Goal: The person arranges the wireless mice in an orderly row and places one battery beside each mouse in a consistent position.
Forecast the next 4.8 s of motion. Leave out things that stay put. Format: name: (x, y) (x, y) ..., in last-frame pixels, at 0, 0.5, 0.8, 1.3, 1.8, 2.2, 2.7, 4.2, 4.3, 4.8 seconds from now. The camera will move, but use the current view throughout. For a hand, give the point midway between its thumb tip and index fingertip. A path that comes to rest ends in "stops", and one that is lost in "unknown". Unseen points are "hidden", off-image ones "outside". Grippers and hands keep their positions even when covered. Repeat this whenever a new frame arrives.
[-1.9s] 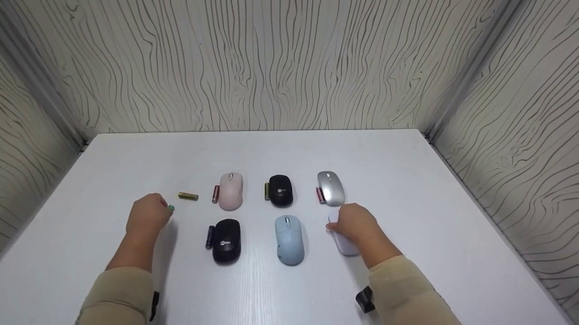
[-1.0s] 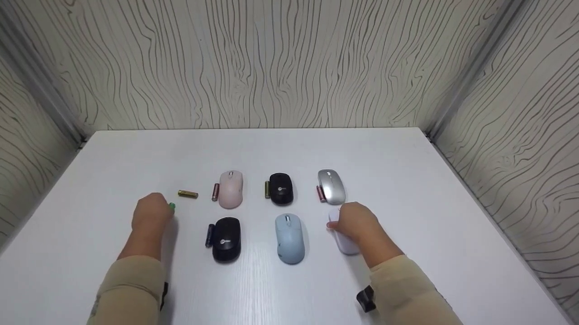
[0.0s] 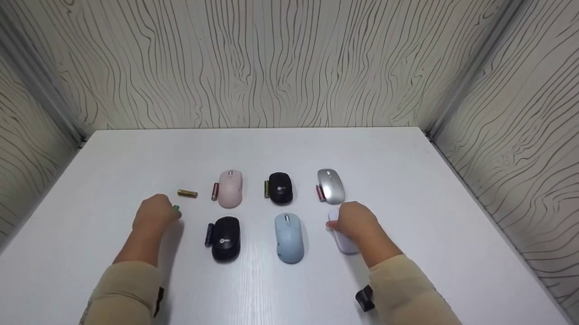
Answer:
green battery: (175, 209) (201, 204) (217, 205) (243, 212) (260, 224) (268, 228) (269, 229) (272, 233) stops
left hand: (182, 224) (207, 218) (223, 218) (250, 225) (265, 236) (271, 240) (272, 239) (278, 238) (277, 237) (271, 230)

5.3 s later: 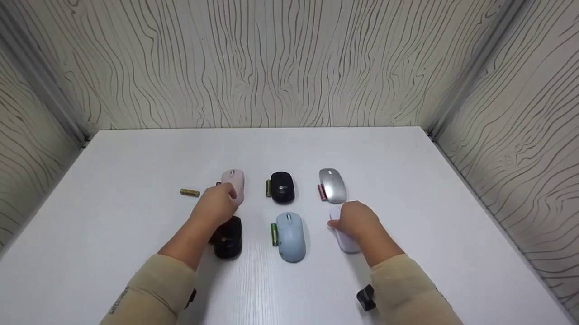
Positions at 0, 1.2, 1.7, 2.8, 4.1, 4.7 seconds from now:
gold battery: (190, 192) (195, 193) (198, 198) (202, 197) (266, 200) (316, 218)
left hand: (243, 209) (196, 204) (198, 207) (205, 205) (271, 214) (321, 231)

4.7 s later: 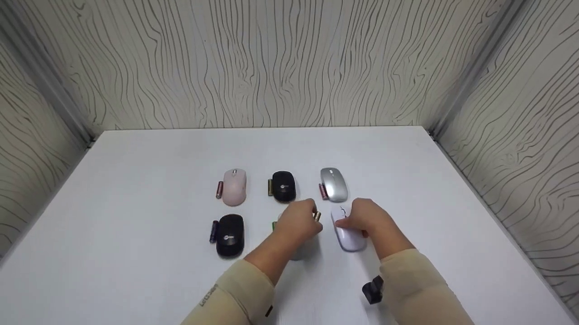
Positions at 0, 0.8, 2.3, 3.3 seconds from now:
gold battery: (318, 217) hidden hidden (332, 228)
left hand: (322, 229) (335, 232) (339, 233) unknown

